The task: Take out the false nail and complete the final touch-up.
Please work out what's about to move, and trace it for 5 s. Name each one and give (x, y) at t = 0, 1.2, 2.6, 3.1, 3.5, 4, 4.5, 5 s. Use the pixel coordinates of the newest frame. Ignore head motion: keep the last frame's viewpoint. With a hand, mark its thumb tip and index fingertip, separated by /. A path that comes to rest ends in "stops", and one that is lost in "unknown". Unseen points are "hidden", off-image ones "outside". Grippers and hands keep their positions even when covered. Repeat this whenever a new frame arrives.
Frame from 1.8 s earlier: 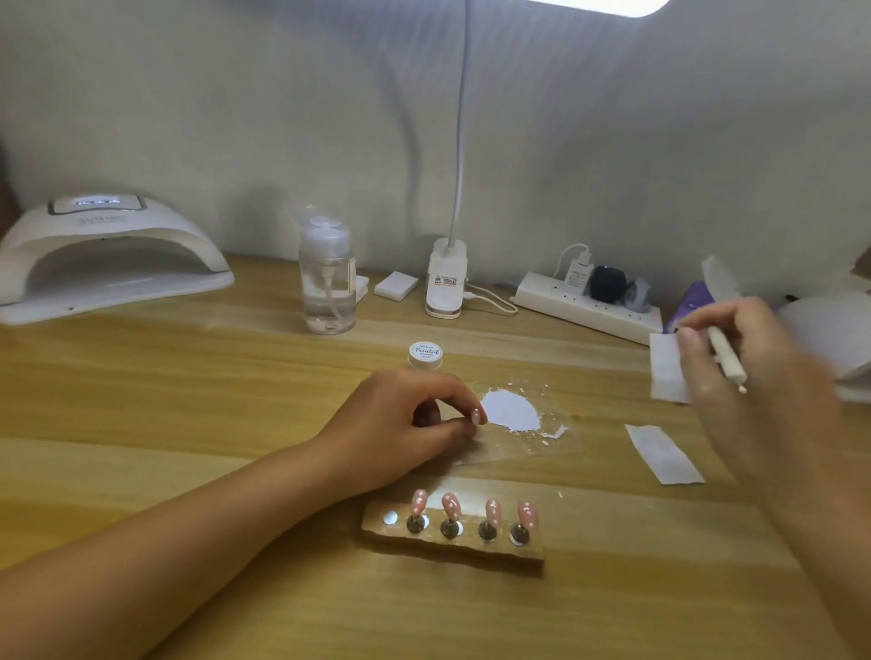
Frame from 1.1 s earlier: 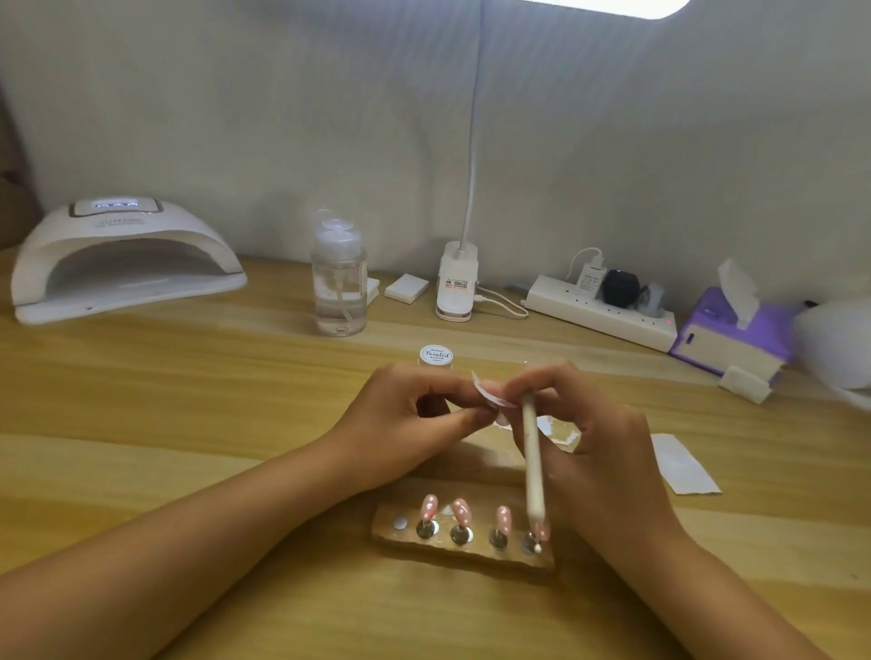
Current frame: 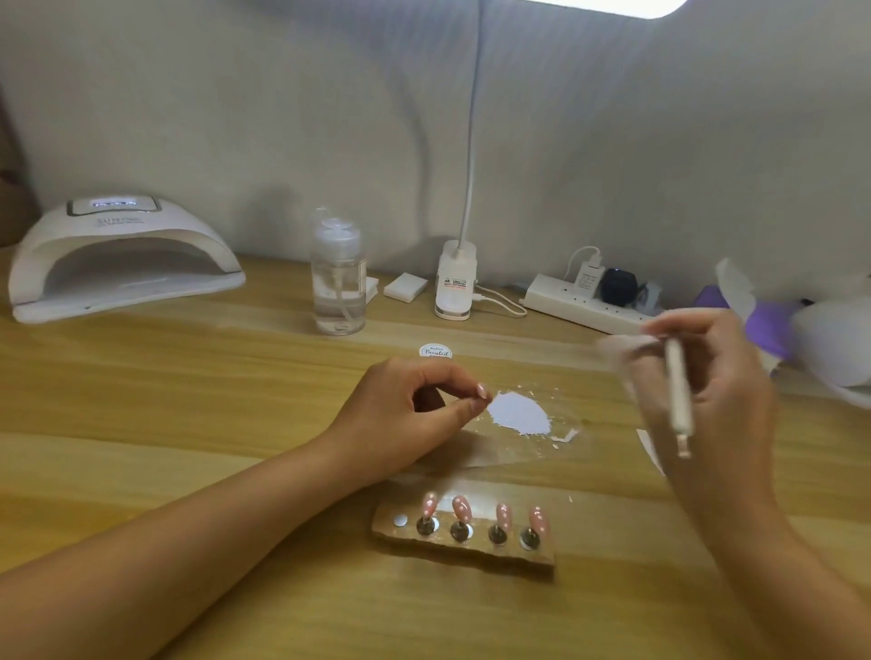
white dotting tool: (678, 392) (602, 419) (637, 423) (594, 434) (592, 434) (591, 433) (606, 430) (617, 421)
white wipe: (625, 358) hidden hidden (631, 418) stops
pink false nail on a metal stand: (482, 392) (488, 428) stops
left hand: (483, 406)/(491, 400) (486, 444)/(492, 437) (480, 441)/(484, 438) stops
right hand: (619, 344)/(641, 335) (544, 404)/(561, 412) (548, 366)/(570, 388) (513, 412)/(536, 431) (508, 406)/(533, 431) (508, 404)/(533, 430) (522, 384)/(544, 418) (553, 390)/(575, 406)

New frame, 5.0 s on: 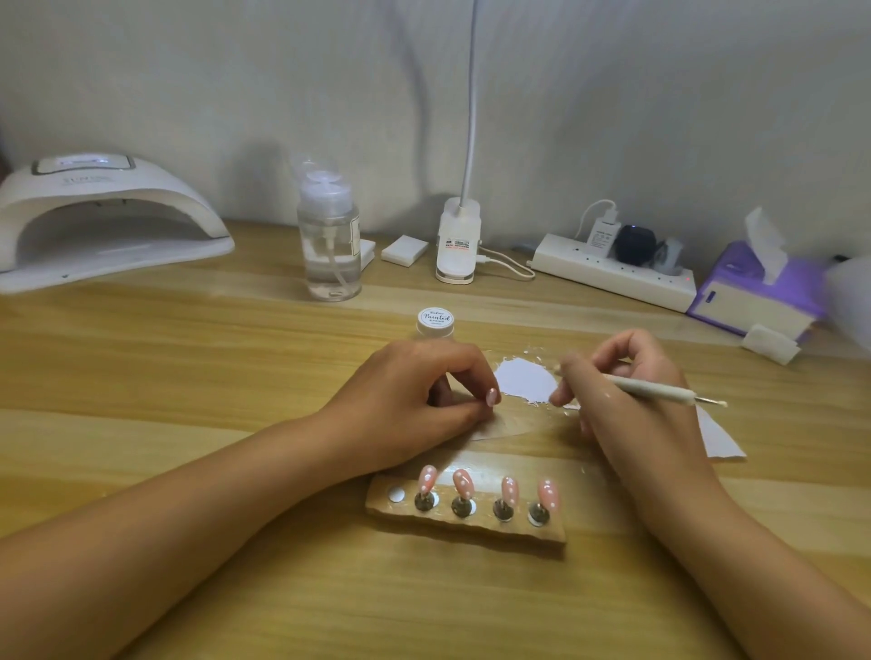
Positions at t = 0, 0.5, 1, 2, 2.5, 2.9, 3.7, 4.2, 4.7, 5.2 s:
white dotting tool: (636, 386) (622, 389) (640, 385) (603, 403) (607, 400) (605, 401) (604, 400) (604, 401) (655, 379) (645, 381)
right hand: (564, 354)/(589, 371) (552, 368)/(578, 388) (562, 321)/(580, 348) (521, 394)/(549, 410) (526, 386)/(553, 401) (523, 388)/(551, 405) (521, 375)/(549, 398) (524, 375)/(550, 398) (578, 338)/(606, 366) (581, 366)/(601, 384)

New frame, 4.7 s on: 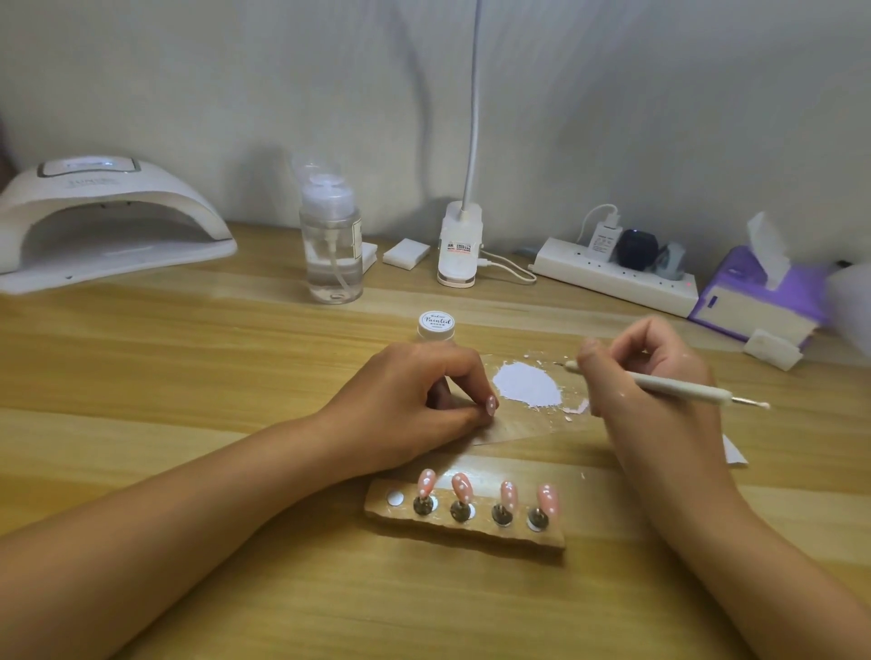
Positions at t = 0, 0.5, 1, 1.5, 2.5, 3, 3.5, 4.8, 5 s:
white dotting tool: (656, 384) (646, 386) (618, 397) (645, 397) (605, 406) stops
right hand: (578, 342)/(606, 371) (581, 371)/(601, 389) (555, 369)/(579, 393) (569, 325)/(578, 352) (521, 382)/(549, 405) (525, 378)/(548, 400) (530, 396)/(555, 408) stops

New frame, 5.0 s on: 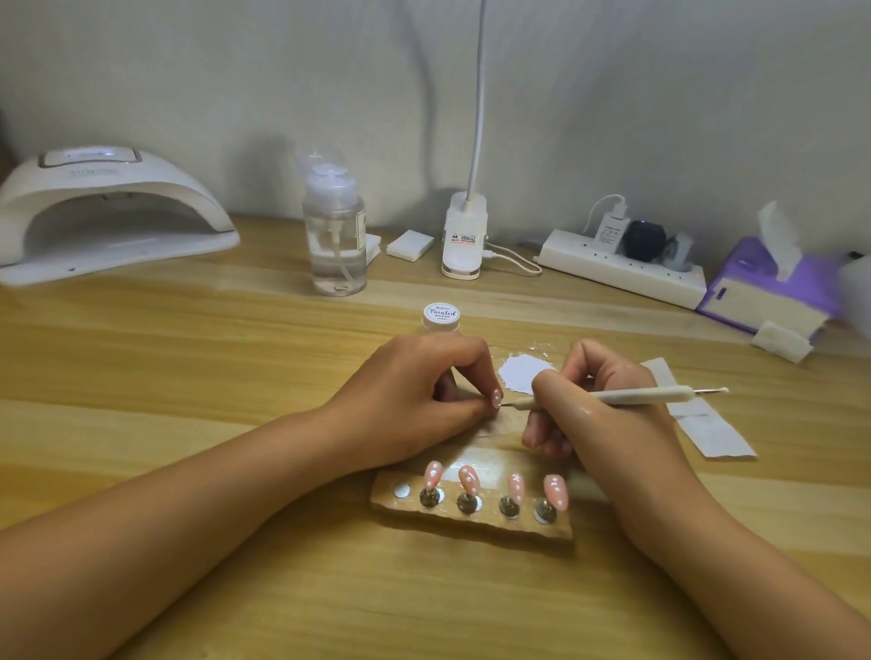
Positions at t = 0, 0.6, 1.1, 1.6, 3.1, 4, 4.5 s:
white dotting tool: (612, 397) (616, 397) (652, 390) (606, 385) (633, 392) (622, 395) (623, 397)
right hand: (532, 390)/(560, 404) (537, 388)/(564, 402) (570, 323)/(594, 359) (553, 370)/(572, 383) (547, 366)/(578, 386) (535, 368)/(565, 389) (540, 376)/(567, 391)

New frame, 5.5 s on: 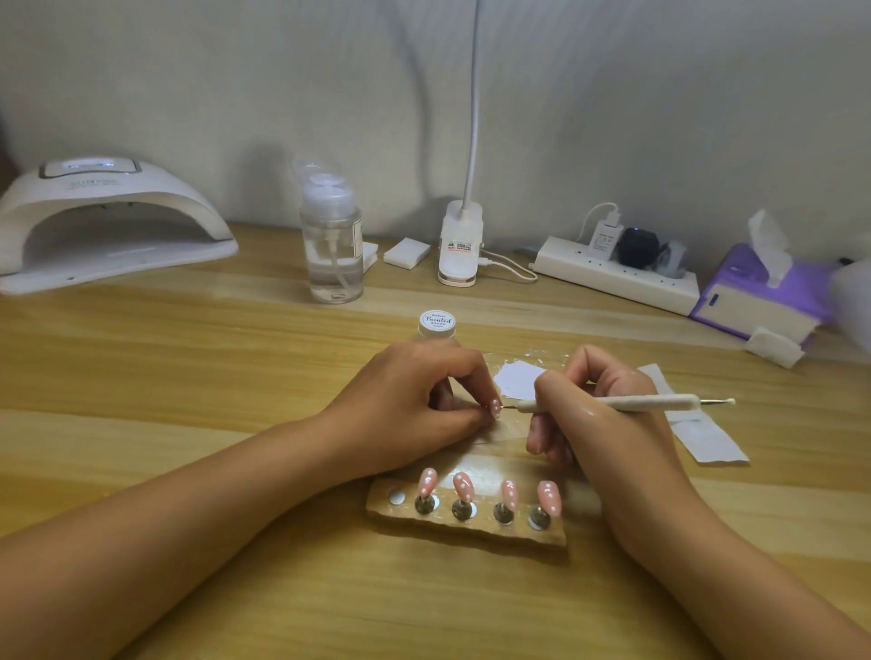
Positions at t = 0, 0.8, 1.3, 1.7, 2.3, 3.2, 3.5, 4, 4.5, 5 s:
white dotting tool: (615, 403) (610, 404) (616, 403) (609, 404) (609, 406) (649, 376) (619, 389) (605, 391) (604, 386) (612, 385)
pink false nail on a metal stand: (495, 408) (494, 407) (495, 406) (494, 406) (494, 406) (491, 406) (493, 400) (492, 399) (489, 389) (452, 340)
left hand: (485, 417)/(490, 410) (484, 417)/(487, 411) (484, 416)/(489, 407) (486, 414)/(491, 408) (486, 414)/(491, 408) (482, 413)/(495, 409) (486, 411)/(495, 405) (484, 411)/(495, 404) (487, 401)/(496, 394) (459, 354)/(456, 353)
right hand: (535, 393)/(560, 405) (529, 393)/(559, 406) (536, 389)/(563, 404) (529, 397)/(559, 412) (530, 396)/(557, 414) (587, 315)/(586, 349) (563, 367)/(586, 389) (554, 379)/(572, 393) (552, 349)/(570, 374) (553, 353)/(568, 374)

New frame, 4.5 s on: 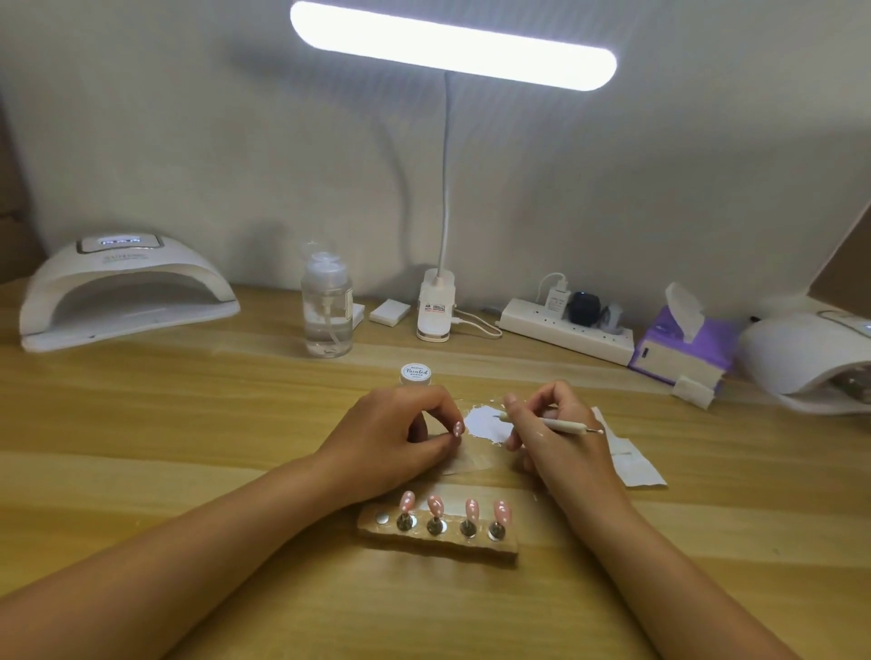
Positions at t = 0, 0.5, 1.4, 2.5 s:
white dotting tool: (550, 425) (556, 424) (562, 427) (539, 440)
pink false nail on a metal stand: (457, 429) (427, 388) (379, 490) (445, 460)
wooden holder with pink false nails: (438, 531) (438, 531) (438, 531) (502, 498)
left hand: (456, 439)/(462, 432) (432, 400)/(430, 399) (386, 502)/(392, 493) (460, 504)/(473, 468)
right hand: (508, 395)/(523, 415) (509, 398)/(521, 416) (521, 388)/(535, 400) (565, 533)/(561, 490)

